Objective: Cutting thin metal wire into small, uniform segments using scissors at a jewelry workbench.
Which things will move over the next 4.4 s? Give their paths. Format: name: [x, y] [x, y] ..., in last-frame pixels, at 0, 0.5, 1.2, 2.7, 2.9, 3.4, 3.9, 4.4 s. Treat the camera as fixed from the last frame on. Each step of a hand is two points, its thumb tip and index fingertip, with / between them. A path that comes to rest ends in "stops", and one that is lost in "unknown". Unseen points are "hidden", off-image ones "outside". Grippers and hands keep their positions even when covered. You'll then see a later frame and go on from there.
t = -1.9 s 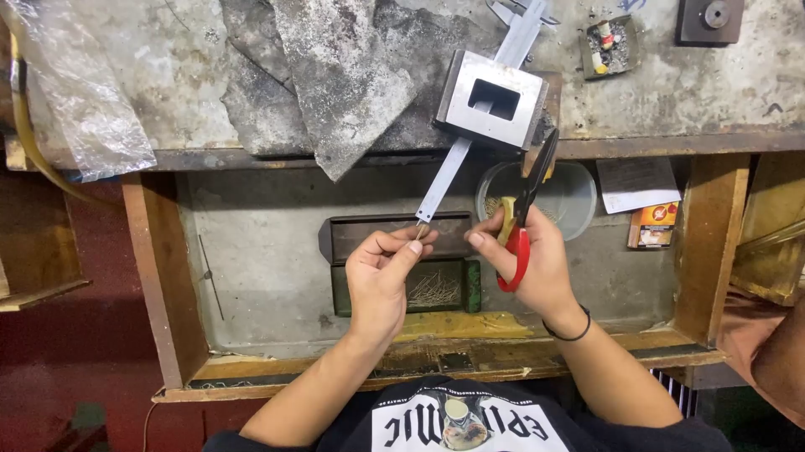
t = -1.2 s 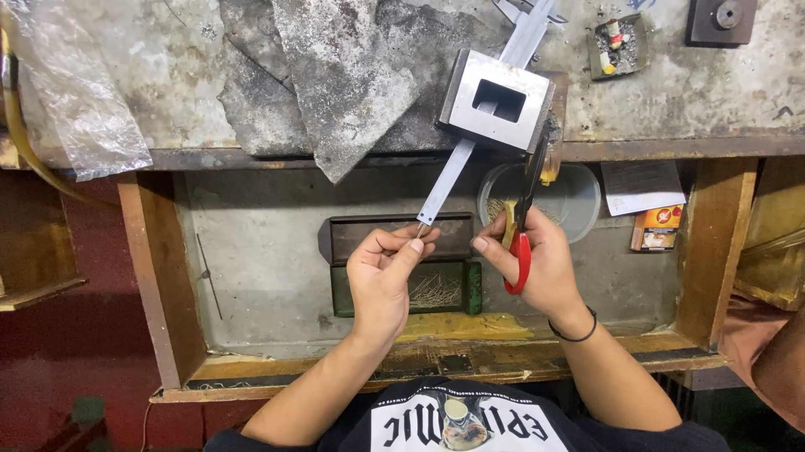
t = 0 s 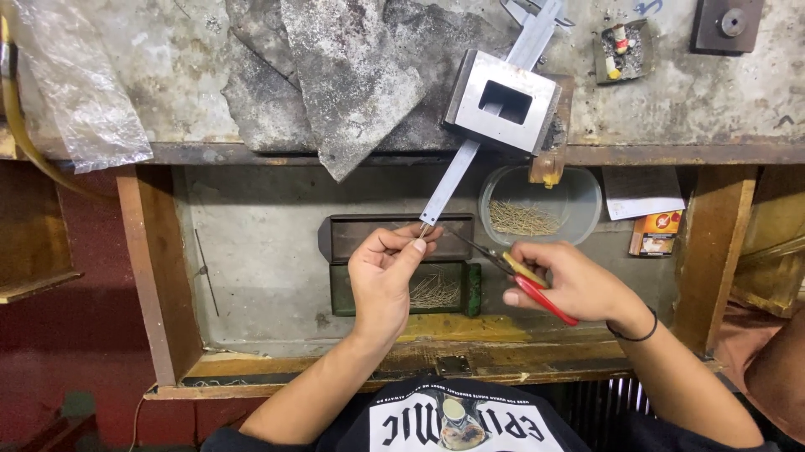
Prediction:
red and yellow handled scissors: [506, 265] [494, 263] [484, 259] [458, 289] [460, 285] [517, 285] [733, 240] [731, 243]
small bunch of thin wires: [424, 231] [423, 232] [421, 234] [408, 265] hidden hidden hidden hidden
left hand: [423, 241]/[415, 247] [423, 241]/[415, 245] [421, 244]/[415, 248] [409, 273]/[401, 277] [410, 280]/[405, 284] [437, 301]/[434, 299] [503, 232]/[521, 235] [511, 208]/[513, 213]
right hand: [505, 299]/[519, 282] [492, 291]/[504, 281] [482, 288]/[494, 278] [457, 315]/[480, 315] [460, 309]/[485, 313] [521, 312]/[548, 308] [680, 269]/[663, 262] [674, 276]/[658, 267]

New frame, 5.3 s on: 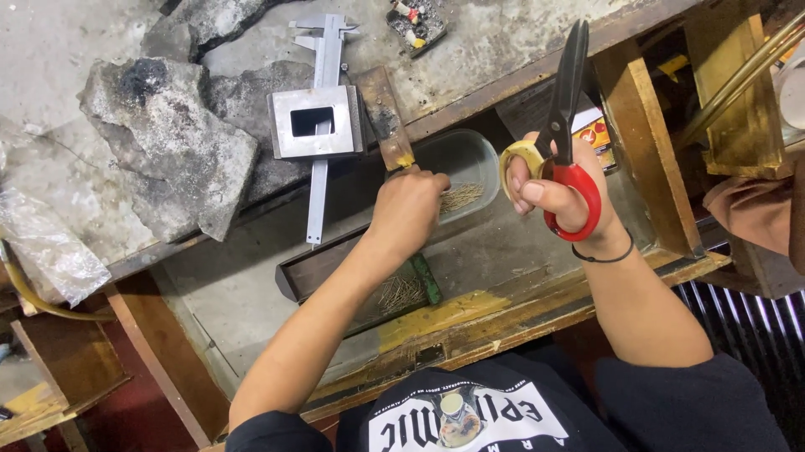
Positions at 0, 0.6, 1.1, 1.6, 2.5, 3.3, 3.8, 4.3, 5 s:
red and yellow handled scissors: [557, 141] [522, 157] [463, 169] [470, 156] [468, 187] [353, 324] [330, 324] [338, 314] [342, 297]
small bunch of thin wires: hidden hidden [440, 190] [439, 197] [438, 211] [336, 288] [314, 283] [318, 279] [320, 271]
left hand: [428, 198]/[441, 190] [436, 196]/[447, 172] [440, 196]/[445, 166] [431, 196]/[441, 178] [436, 220]/[443, 212] [339, 291]/[346, 279] [320, 286]/[322, 271] [320, 282]/[323, 270] [319, 279]/[322, 280]
right hand: [517, 189]/[512, 190] [492, 179]/[506, 173] [467, 195]/[474, 178] [468, 186]/[475, 175] [445, 214]/[459, 198] [326, 304]/[342, 304] [304, 299]/[317, 301] [313, 293]/[323, 295] [316, 289]/[329, 284]

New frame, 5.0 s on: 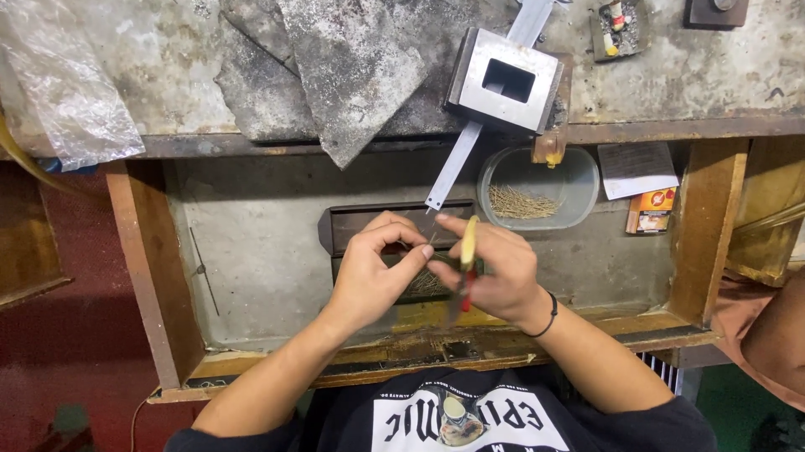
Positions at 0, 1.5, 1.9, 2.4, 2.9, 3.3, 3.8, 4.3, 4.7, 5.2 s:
red and yellow handled scissors: [464, 276] [561, 204] [563, 202] [556, 203] [556, 205] [555, 206] [555, 207] [519, 235] [512, 240] [514, 241]
small bunch of thin wires: [431, 239] [428, 224] [430, 216] stops
left hand: [428, 247]/[429, 249] [429, 234]/[423, 241] [430, 228]/[422, 234] stops
right hand: [431, 258]/[452, 258] [501, 213]/[523, 213] [513, 211]/[534, 211] [508, 214]/[528, 212] [509, 214]/[528, 212] [507, 215]/[527, 214] [507, 217]/[526, 215] [507, 258]/[514, 247] [505, 267]/[516, 255] [505, 268]/[518, 258]

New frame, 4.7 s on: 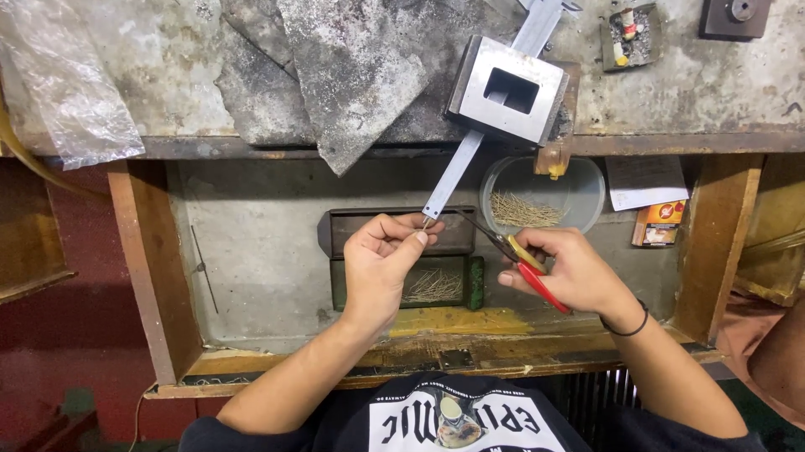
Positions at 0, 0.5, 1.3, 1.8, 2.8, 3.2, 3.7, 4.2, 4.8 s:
red and yellow handled scissors: [509, 251] [511, 253] [498, 261] [490, 257] [482, 262] [470, 288] [464, 284] [485, 279] [572, 277]
small bunch of thin wires: [426, 225] [426, 225] [425, 226] [424, 227] [424, 231] [415, 260] [416, 254] hidden hidden
left hand: [426, 235]/[418, 238] [426, 236]/[419, 238] [425, 236]/[418, 239] [423, 235]/[417, 237] [424, 243]/[416, 248] [414, 268]/[406, 275] [412, 261]/[407, 267] [409, 275]/[404, 274] [457, 295]/[452, 295]
right hand: [502, 279]/[514, 267] [501, 280]/[515, 270] [497, 292]/[517, 279] [487, 286]/[504, 276] [478, 287]/[501, 285] [471, 310]/[493, 309] [463, 306]/[487, 308] [478, 298]/[507, 306] [568, 303]/[590, 301]

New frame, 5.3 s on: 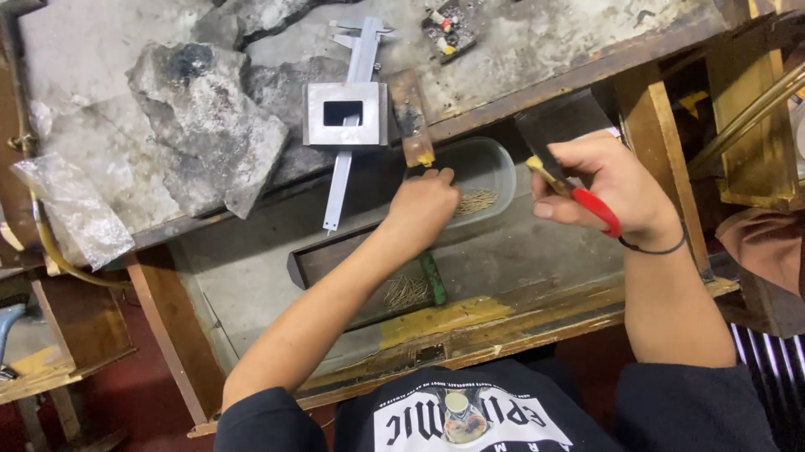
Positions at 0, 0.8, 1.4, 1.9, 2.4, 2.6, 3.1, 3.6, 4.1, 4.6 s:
red and yellow handled scissors: [558, 183] [558, 176] [538, 181] [447, 219] [365, 305] [364, 306] [367, 307] stops
small bunch of thin wires: hidden hidden [465, 203] [420, 239] [359, 269] [355, 269] [357, 272] [355, 265] stops
left hand: [433, 206]/[438, 208] [432, 205]/[439, 207] [462, 207]/[464, 202] [420, 243]/[421, 234] [363, 270]/[369, 262] [357, 269]/[365, 260] [361, 275]/[368, 261] [356, 266]/[366, 255] stops
right hand: [528, 210]/[544, 205] [532, 211]/[548, 202] [510, 207]/[525, 195] [420, 236]/[427, 223] [344, 286]/[340, 264] [337, 288]/[353, 282] [341, 283]/[356, 284] [345, 279]/[356, 280] stops

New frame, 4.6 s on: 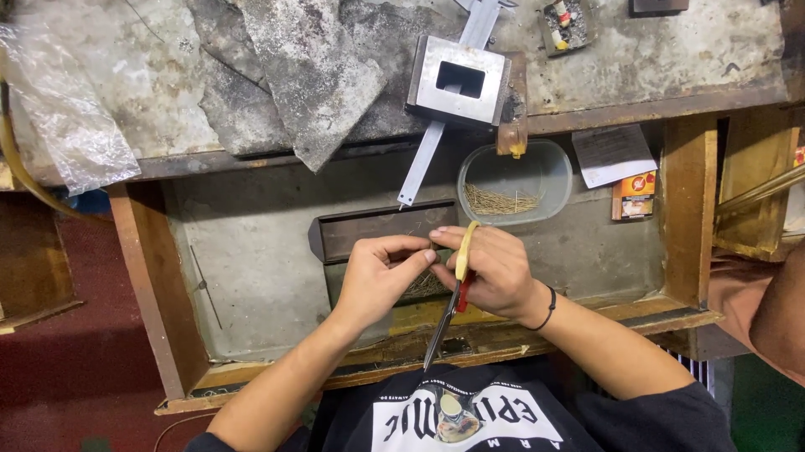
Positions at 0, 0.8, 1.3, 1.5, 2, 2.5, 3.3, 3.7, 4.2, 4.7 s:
red and yellow handled scissors: [457, 291] [476, 241] [489, 200] [473, 206] [459, 218] [457, 219] [503, 219] [500, 220] [501, 219] [486, 222]
small bunch of thin wires: [436, 249] [437, 251] [428, 240] [423, 242] [413, 241] [413, 241] [401, 215] stops
left hand: [431, 252]/[437, 240] [432, 257]/[443, 252] [415, 253]/[418, 253] [424, 252]/[416, 235] [413, 250]/[411, 248] [412, 248]/[408, 246] [404, 226]/[397, 233] [405, 222]/[399, 227] stops
right hand: [431, 262]/[447, 267] [442, 255]/[457, 245] [440, 224]/[458, 215] [427, 233]/[445, 222] [418, 238]/[435, 227] [416, 234]/[433, 226] [467, 228]/[482, 218] [470, 225]/[484, 216] [472, 225]/[484, 216] [478, 244]/[490, 224]

